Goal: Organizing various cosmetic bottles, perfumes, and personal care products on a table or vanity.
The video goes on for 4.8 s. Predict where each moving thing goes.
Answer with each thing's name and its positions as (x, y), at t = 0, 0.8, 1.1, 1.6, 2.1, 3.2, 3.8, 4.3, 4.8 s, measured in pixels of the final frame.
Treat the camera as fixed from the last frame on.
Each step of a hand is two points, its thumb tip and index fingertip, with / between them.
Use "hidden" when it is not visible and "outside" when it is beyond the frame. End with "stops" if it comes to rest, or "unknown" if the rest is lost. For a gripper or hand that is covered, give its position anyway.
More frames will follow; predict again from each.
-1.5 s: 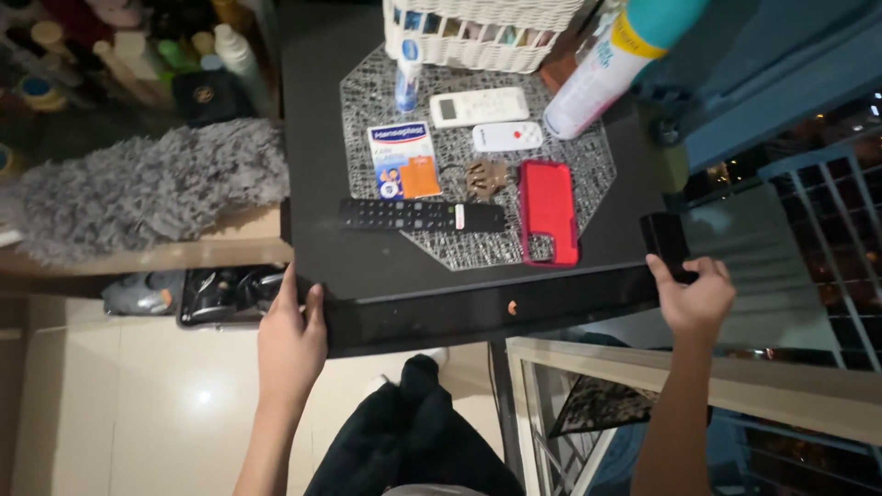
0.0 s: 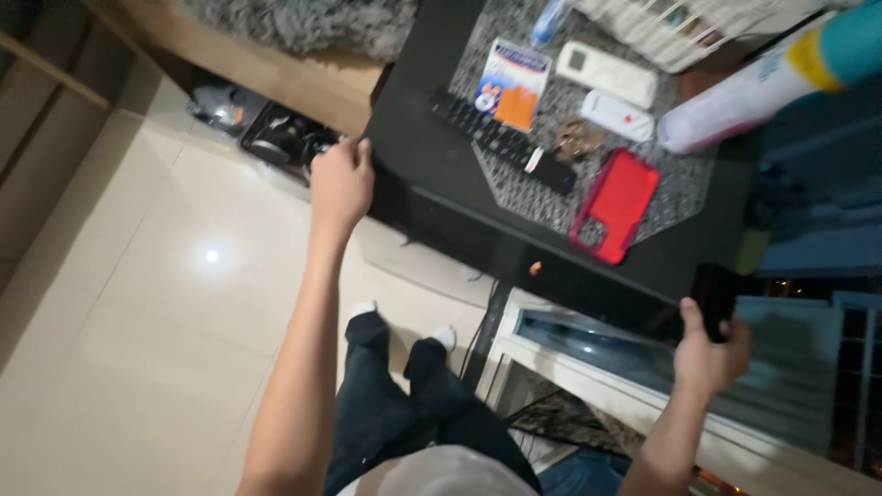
black mini fridge: (551, 158) (564, 143) (565, 146) (573, 145) (565, 142) (565, 157) stops
left hand: (366, 138)/(364, 150) (371, 124)/(367, 132) (372, 123)/(369, 123) (376, 119)/(371, 116) (369, 128)/(364, 129) (369, 133)/(367, 132) stops
right hand: (686, 302)/(720, 319) (689, 302)/(725, 317) (687, 312)/(717, 328) (689, 314)/(727, 333) (689, 309)/(722, 324) (684, 322)/(724, 337) (687, 317)/(730, 332) (686, 325)/(721, 339) (680, 328)/(718, 343)

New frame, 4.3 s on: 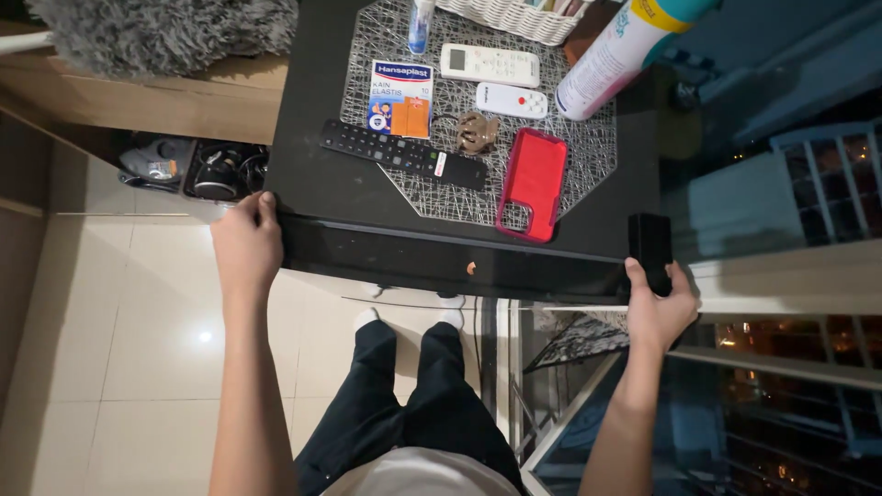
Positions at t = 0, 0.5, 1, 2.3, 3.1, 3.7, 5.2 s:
black mini fridge: (466, 149) (464, 153) (466, 150) (459, 149) (468, 165) (452, 152) (257, 67)
left hand: (268, 191)/(267, 193) (265, 193)/(263, 192) (272, 201)/(269, 200) (262, 208)/(262, 210) (273, 206)/(273, 219) (260, 210)/(261, 219) (82, 36)/(108, 34)
right hand: (632, 261)/(668, 262) (628, 265)/(668, 265) (632, 262)/(663, 259) (634, 245)/(673, 240) (639, 257)/(679, 246) (626, 244)/(659, 233) (207, 114)/(228, 84)

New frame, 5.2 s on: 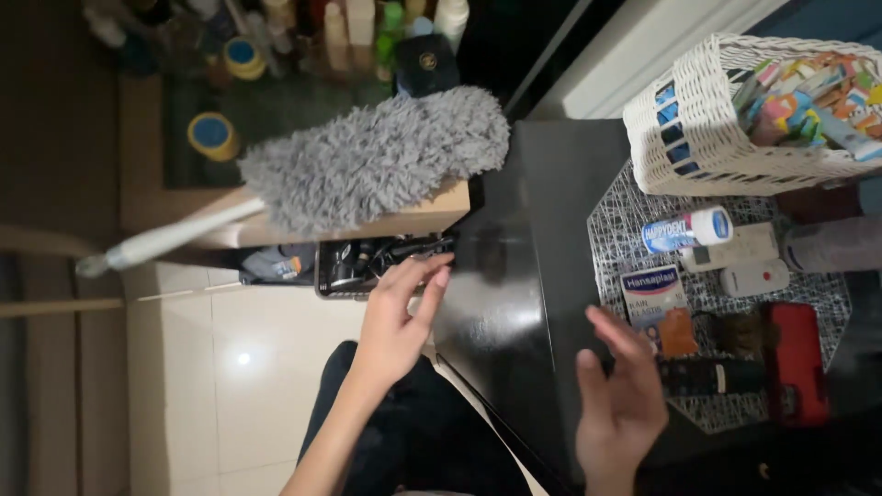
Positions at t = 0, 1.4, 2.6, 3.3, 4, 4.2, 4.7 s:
black mini fridge: (648, 317) (660, 316) (651, 267) (699, 273) (728, 299) (733, 295) (722, 291)
left hand: (443, 278)/(446, 262) (566, 157)/(543, 158) (508, 334)/(490, 291) (564, 404)/(542, 345) (555, 406)/(545, 360) (539, 392)/(531, 350) (547, 404)/(537, 359)
right hand: (583, 354)/(603, 325) outside (877, 383)/(873, 371) outside/(873, 352) outside/(880, 376) outside/(881, 370) outside/(876, 364)

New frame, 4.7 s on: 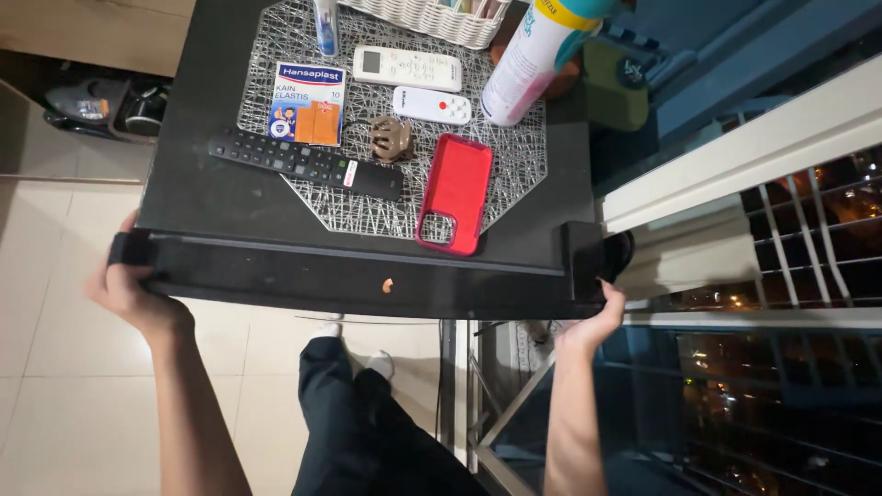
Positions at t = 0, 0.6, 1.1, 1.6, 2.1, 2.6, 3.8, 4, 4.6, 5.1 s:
black mini fridge: (383, 152) (383, 162) (387, 159) (382, 158) (387, 166) (384, 160) (357, 123) (362, 144) (359, 185) (138, 203)
left hand: (140, 265)/(144, 213) (141, 276)/(146, 231) (137, 266)/(151, 225) (147, 273)/(148, 222) (152, 275)/(158, 226) (143, 271)/(153, 222) (121, 264)/(117, 225) (150, 294)/(140, 249) (157, 326)/(141, 279) (124, 326)/(126, 284)
right hand: (610, 287)/(600, 275) (620, 292)/(607, 282) (617, 295)/(602, 286) (614, 292)/(604, 284) (614, 291)/(600, 283) (616, 300)/(602, 292) (609, 239)/(601, 233) (617, 253)/(603, 245) (628, 272)/(619, 264) (362, 282)/(389, 266)

